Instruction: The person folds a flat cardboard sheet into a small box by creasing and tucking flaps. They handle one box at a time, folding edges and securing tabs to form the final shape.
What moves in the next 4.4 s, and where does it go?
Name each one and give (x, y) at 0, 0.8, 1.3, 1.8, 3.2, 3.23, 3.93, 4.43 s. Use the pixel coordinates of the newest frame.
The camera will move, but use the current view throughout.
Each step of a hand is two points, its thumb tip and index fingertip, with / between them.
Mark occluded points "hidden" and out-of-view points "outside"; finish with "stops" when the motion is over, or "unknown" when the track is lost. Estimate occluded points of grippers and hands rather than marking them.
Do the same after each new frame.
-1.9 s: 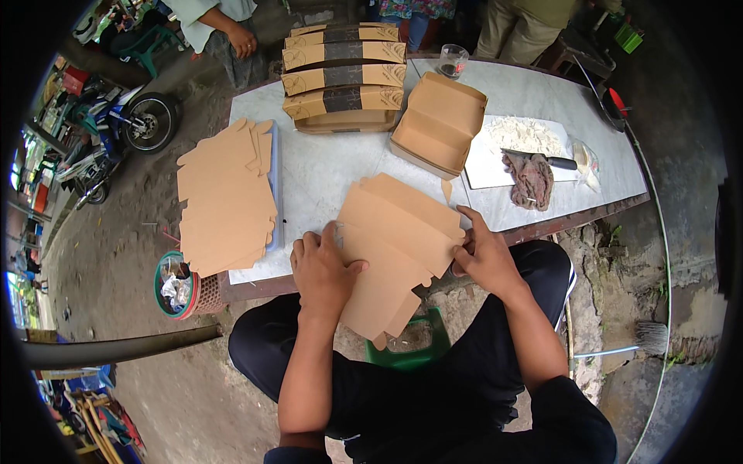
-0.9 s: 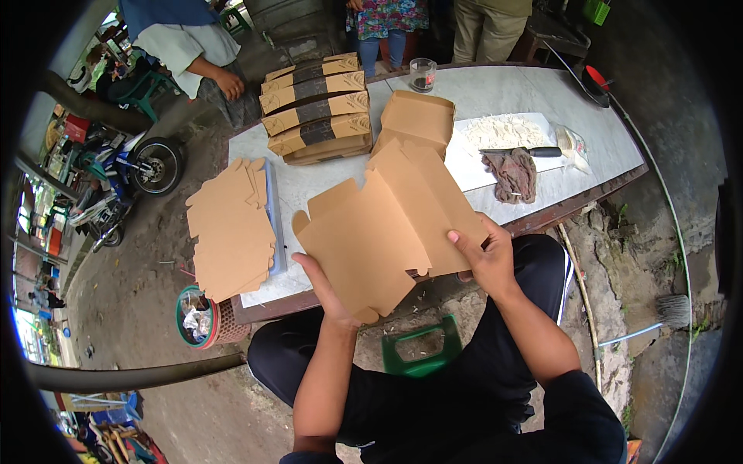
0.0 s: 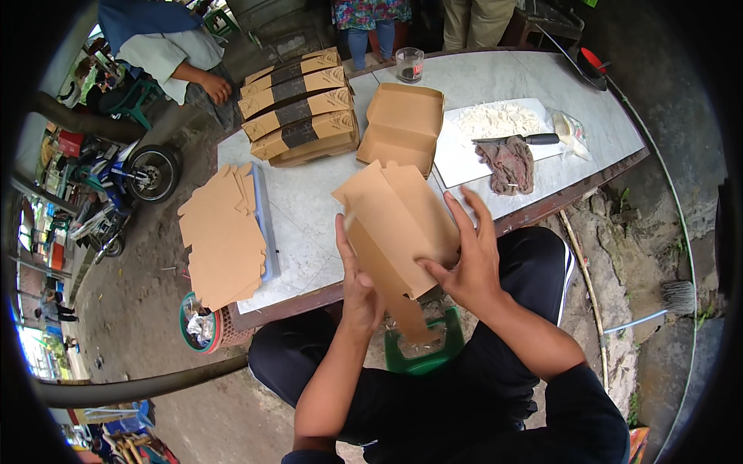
brown cardboard box blank: (397, 238) (436, 239) (431, 235) (435, 298) (388, 227) (390, 225) (422, 212) (427, 212)
left hand: (381, 271)/(360, 220) (435, 246)/(408, 217) (419, 247)/(416, 231) (421, 288)/(419, 278) (353, 235)/(349, 223) (351, 235)/(346, 222) (446, 280)/(387, 209) (430, 274)/(390, 211)
right hand: (442, 240)/(446, 199) (445, 265)/(434, 237) (434, 252)/(446, 203) (435, 273)/(436, 262) (458, 229)/(466, 195) (455, 231)/(460, 198) (427, 268)/(418, 268) (425, 271)/(413, 256)

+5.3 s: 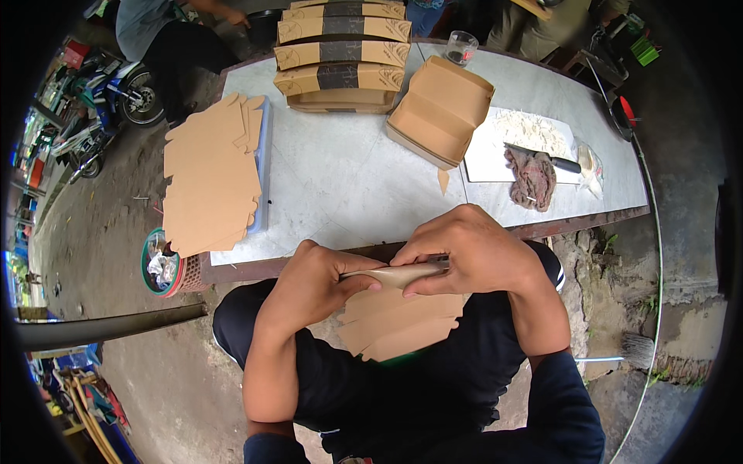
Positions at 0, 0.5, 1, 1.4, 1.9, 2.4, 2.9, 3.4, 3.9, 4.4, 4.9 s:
brown cardboard box blank: (401, 307) (394, 313) (391, 301) (406, 253) (404, 251) (361, 207) (404, 257) (396, 269) (407, 255) (418, 291) (447, 304)
left hand: (379, 287)/(382, 266) (386, 273)/(380, 267) (354, 255)/(351, 247) (329, 219)/(328, 197) (339, 213)/(343, 204) (265, 196)/(268, 180) (371, 219)/(365, 189) (378, 222)/(375, 203) (379, 232)/(387, 208) (396, 246)/(386, 210) (399, 271)/(401, 211)
right hand: (411, 287)/(406, 267) (402, 269)/(397, 262) (406, 239)/(408, 233) (424, 198)/(418, 173) (418, 221)/(406, 185) (455, 192)/(448, 168) (434, 207)/(426, 203) (411, 216)/(411, 207) (422, 189)/(422, 182) (417, 226)/(415, 215) (397, 257)/(395, 228)

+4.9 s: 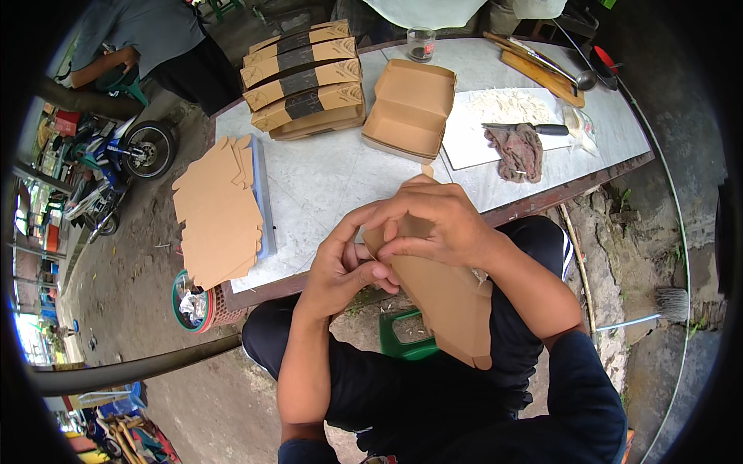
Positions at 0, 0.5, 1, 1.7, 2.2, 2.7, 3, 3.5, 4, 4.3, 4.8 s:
brown cardboard box blank: (441, 290) (402, 255) (392, 251) (413, 169) (404, 177) (405, 186) (384, 179) (392, 184) (380, 185) (386, 189) (379, 186)
left hand: (390, 266)/(383, 211) (343, 248)/(334, 245) (367, 272)/(352, 263) (367, 248)/(356, 232) (369, 243)/(351, 212) (362, 251)/(359, 203) (351, 216)/(331, 199) (356, 231)/(335, 232) (344, 244)/(329, 241) (349, 238)/(332, 240) (340, 251)/(328, 250)
right hand: (385, 253)/(375, 228) (403, 281)/(407, 261) (410, 240)/(397, 227) (397, 230)/(374, 217) (390, 221)/(392, 214) (382, 232)/(383, 224) (391, 201)/(396, 194) (376, 221)/(381, 214) (378, 214)/(382, 200) (369, 229)/(378, 218) (373, 227)/(393, 221)

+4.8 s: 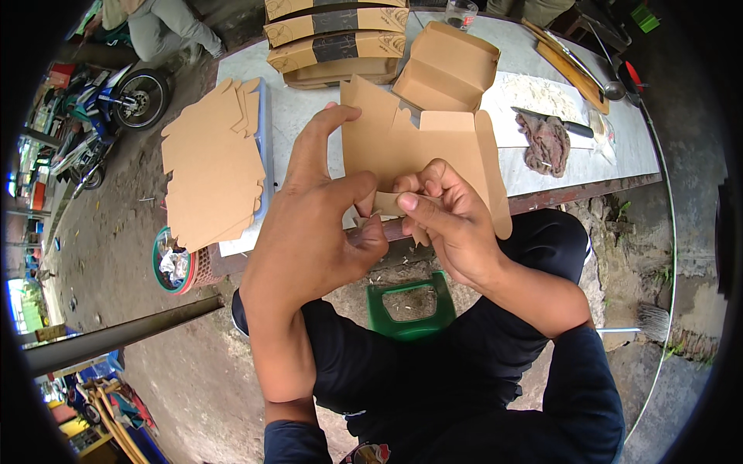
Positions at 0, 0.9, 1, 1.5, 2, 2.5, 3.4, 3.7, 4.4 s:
brown cardboard box blank: (420, 151) (425, 143) (433, 138) (457, 144) (428, 197) (430, 239) (463, 195) stops
left hand: (363, 220)/(352, 218) (393, 193)/(369, 186) (408, 194)/(378, 174) (411, 215)/(399, 175) (351, 181)/(346, 157) (362, 177)/(356, 183) (380, 210)/(393, 197) (382, 202)/(389, 200) (403, 213)/(400, 174)
right hand: (406, 197)/(427, 193) (408, 192)/(426, 183) (414, 185)/(427, 175) (417, 192)/(415, 183) (388, 279)/(376, 255) (408, 185)/(407, 166) (440, 201)/(432, 187) (439, 213)/(426, 190) (423, 211)/(413, 198)

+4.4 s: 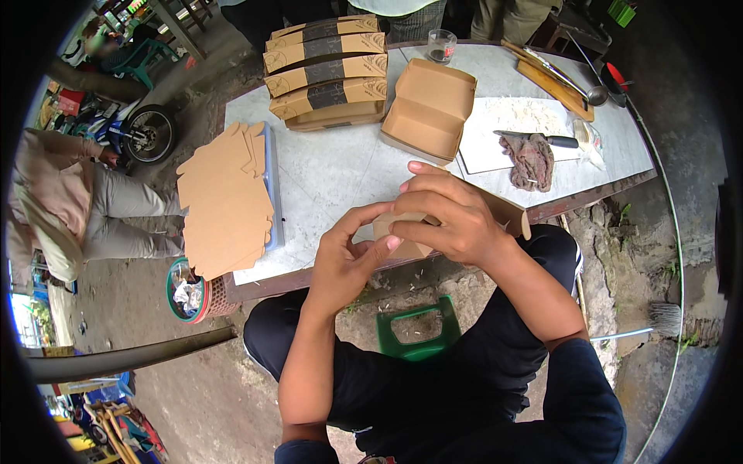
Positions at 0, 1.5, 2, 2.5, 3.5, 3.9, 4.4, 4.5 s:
brown cardboard box blank: (447, 220) (436, 191) (432, 193) (434, 192) (397, 232) (394, 222) (392, 201) (413, 192)
left hand: (395, 239)/(391, 205) (382, 220)/(368, 209) (381, 225)/(367, 217) (383, 225)/(369, 200) (397, 242)/(378, 207) (384, 224)/(353, 191) (377, 224)/(351, 190) (380, 218)/(356, 184)
right hand: (412, 236)/(401, 225) (394, 214)/(401, 204) (390, 212)/(402, 215) (391, 213)/(392, 210) (431, 251)/(409, 237) (416, 235)/(395, 218) (397, 247)/(385, 230) (395, 231)/(390, 213)

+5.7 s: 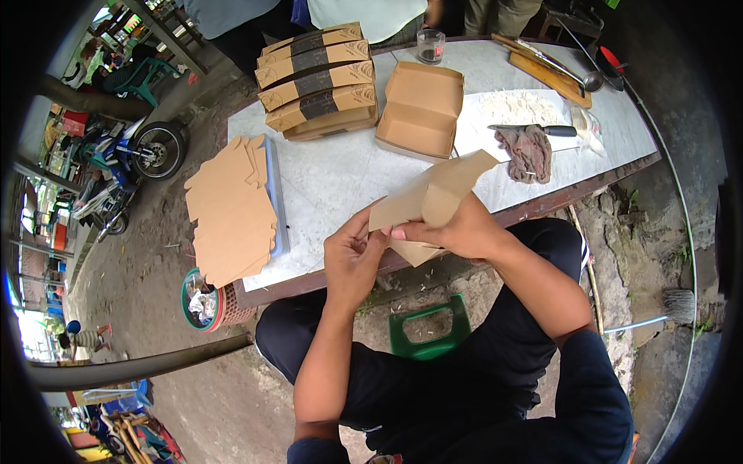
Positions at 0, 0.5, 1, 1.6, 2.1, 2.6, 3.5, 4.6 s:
left hand: (388, 226)/(387, 201) (392, 228)/(380, 195) (399, 232)/(387, 196) (395, 230)/(378, 199) (391, 232)/(379, 204) (393, 230)/(376, 196) (386, 224)/(373, 201) (380, 222)/(370, 207)
right hand: (394, 236)/(398, 213) (401, 225)/(404, 204) (404, 226)/(408, 197) (396, 225)/(399, 199) (404, 224)/(406, 194) (395, 219)/(403, 193) (402, 225)/(406, 191) (398, 217)/(406, 186)

